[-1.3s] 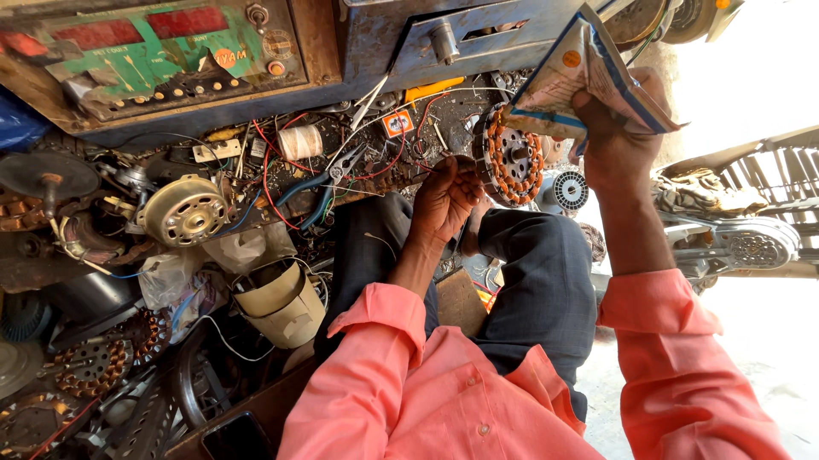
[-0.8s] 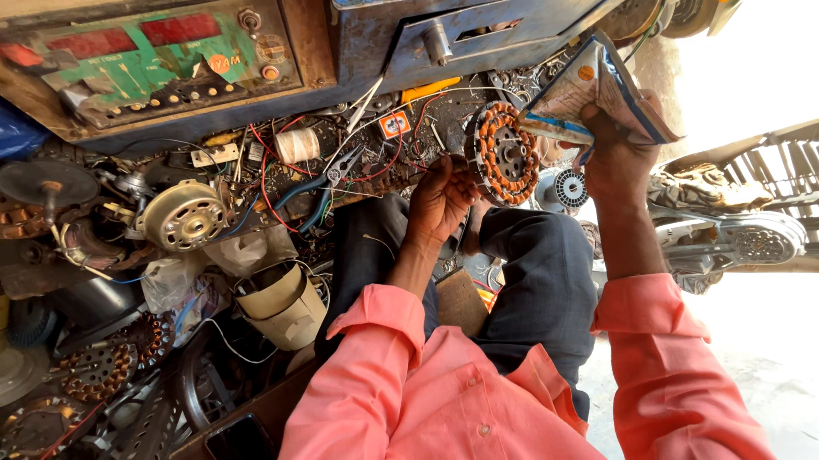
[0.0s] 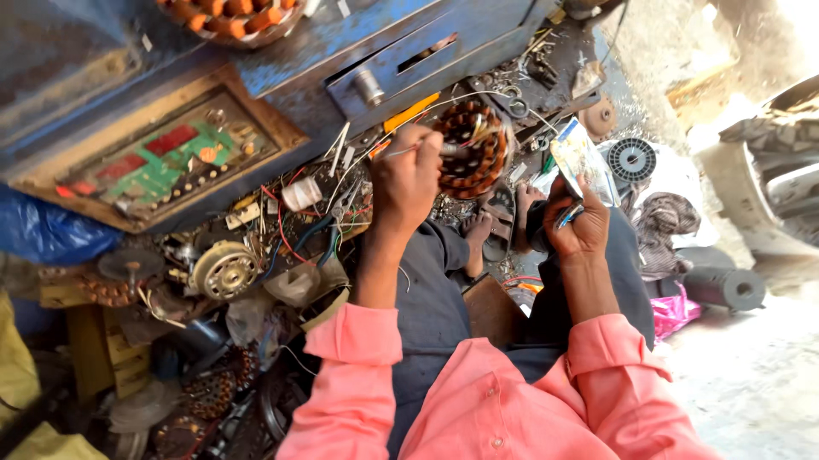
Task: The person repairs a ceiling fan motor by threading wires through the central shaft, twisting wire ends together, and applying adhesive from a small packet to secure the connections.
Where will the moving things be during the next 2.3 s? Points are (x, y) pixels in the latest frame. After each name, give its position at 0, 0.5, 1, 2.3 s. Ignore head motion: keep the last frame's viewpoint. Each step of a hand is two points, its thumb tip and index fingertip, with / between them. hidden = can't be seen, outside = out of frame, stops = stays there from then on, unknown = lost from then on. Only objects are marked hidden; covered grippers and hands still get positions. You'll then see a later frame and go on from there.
copper-wound fan stator with shaft: (471, 149) (452, 143) (446, 140) (437, 154)
white and blue adhesive packet: (582, 164) (570, 164) (543, 170) (14, 269)
left hand: (432, 139)/(432, 146) (450, 132)/(447, 131) (450, 139)/(437, 127) outside/(1, 306)
right hand: (581, 176)/(573, 169) (575, 180)/(564, 172) (549, 188)/(539, 180) (490, 233)/(492, 206)

